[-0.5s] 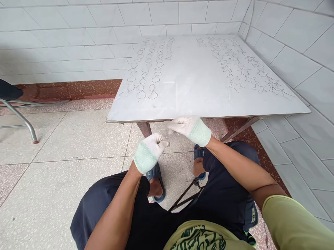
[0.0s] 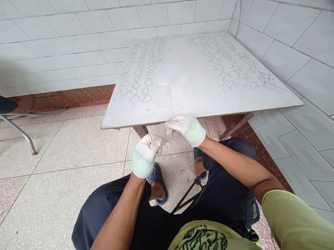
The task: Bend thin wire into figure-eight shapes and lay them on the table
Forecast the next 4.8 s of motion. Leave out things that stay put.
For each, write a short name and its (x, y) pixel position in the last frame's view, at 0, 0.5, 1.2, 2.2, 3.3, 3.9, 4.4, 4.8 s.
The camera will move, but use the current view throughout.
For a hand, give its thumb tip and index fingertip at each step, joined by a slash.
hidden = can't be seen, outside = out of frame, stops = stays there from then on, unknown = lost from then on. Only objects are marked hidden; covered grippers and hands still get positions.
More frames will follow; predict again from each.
thin wire piece: (165, 138) (166, 136) (170, 133) (161, 134) (157, 133) (162, 132) (162, 132) (150, 125)
left hand: (159, 138)/(158, 148) (161, 136)/(161, 142) (172, 139)/(172, 140) (160, 137)/(160, 134) (156, 136)/(156, 135) (162, 141)/(162, 130) (162, 134)/(162, 131) (147, 131)/(150, 130)
right hand: (163, 122)/(165, 128) (162, 123)/(167, 128) (167, 120)/(167, 126) (163, 130)/(165, 140) (161, 129)/(164, 138) (164, 127)/(168, 137) (162, 127)/(166, 136) (162, 127)/(164, 136)

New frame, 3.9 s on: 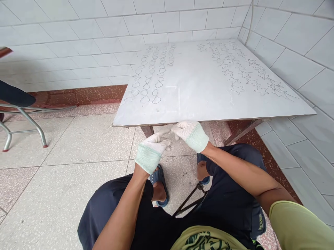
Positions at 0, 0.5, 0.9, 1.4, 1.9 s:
thin wire piece: (170, 133) (170, 132) (159, 125) (160, 125) (167, 130)
left hand: (169, 142)/(169, 130) (171, 134)/(169, 132) (156, 131)/(158, 129) (157, 131)/(159, 130) (162, 132)/(163, 131)
right hand: (172, 128)/(176, 138) (170, 128)/(174, 136) (170, 128)/(171, 137) (175, 128)/(170, 133) (173, 132)/(179, 140)

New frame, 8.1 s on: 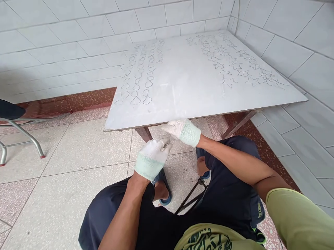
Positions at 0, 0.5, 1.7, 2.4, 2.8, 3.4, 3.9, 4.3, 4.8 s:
left hand: (168, 144)/(170, 145) (169, 143)/(169, 149) (166, 140)/(166, 143) (164, 138)/(165, 150) (168, 138)/(169, 143) (156, 134)/(155, 144) (158, 143)/(159, 146) (155, 138)/(157, 141) (158, 138)/(158, 143)
right hand: (159, 125)/(173, 135) (158, 129)/(168, 137) (163, 121)/(172, 133) (161, 124)/(165, 135) (164, 121)/(166, 132) (159, 131)/(161, 139) (158, 131)/(165, 139) (162, 132)/(165, 138) (159, 128)/(164, 136)

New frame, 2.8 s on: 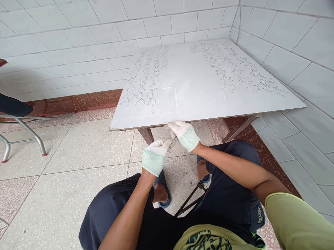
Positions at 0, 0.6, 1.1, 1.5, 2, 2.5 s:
thin wire piece: (170, 136) (163, 135) (163, 138) (162, 136) (163, 134) (162, 129)
left hand: (171, 139)/(171, 144) (160, 135)/(158, 144) (160, 143)/(161, 147) (158, 139)/(159, 142) (161, 139)/(160, 144) (156, 135)/(156, 129)
right hand: (167, 122)/(168, 133) (162, 131)/(164, 140) (162, 132)/(168, 140) (165, 133)/(167, 139) (162, 129)/(167, 137) (165, 128)/(168, 134)

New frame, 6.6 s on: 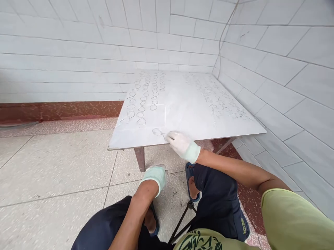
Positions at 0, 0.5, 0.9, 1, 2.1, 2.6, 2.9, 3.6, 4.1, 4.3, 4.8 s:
figure-eight wire: (162, 134) (164, 137) (162, 130) (162, 128) (152, 144) (151, 147) (154, 145) (171, 140) (166, 156) (169, 160) (170, 160)

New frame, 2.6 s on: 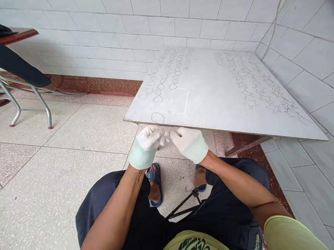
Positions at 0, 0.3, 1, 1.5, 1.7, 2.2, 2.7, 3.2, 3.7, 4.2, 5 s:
figure-eight wire: (159, 123) (163, 122) (183, 121) (174, 137) (177, 142) (178, 141) (176, 145) (174, 141) (174, 146) (173, 142) (177, 140)
left hand: (163, 131)/(160, 138) (164, 131)/(161, 138) (151, 128)/(146, 134) (177, 142)/(171, 152) (181, 145)/(172, 156) (178, 147)/(174, 153) (177, 152)/(172, 156) (176, 148)/(171, 153) (177, 150)/(171, 151) (172, 138)/(170, 144) (179, 144)/(173, 148)
right hand: (171, 132)/(179, 143) (178, 119)/(176, 113) (189, 121)/(188, 128) (177, 136)/(170, 136) (178, 138)/(176, 142) (181, 136)/(182, 141) (179, 142)/(183, 150) (174, 136)/(181, 143) (174, 143)/(180, 148) (172, 145)/(178, 149) (175, 135)/(178, 140)

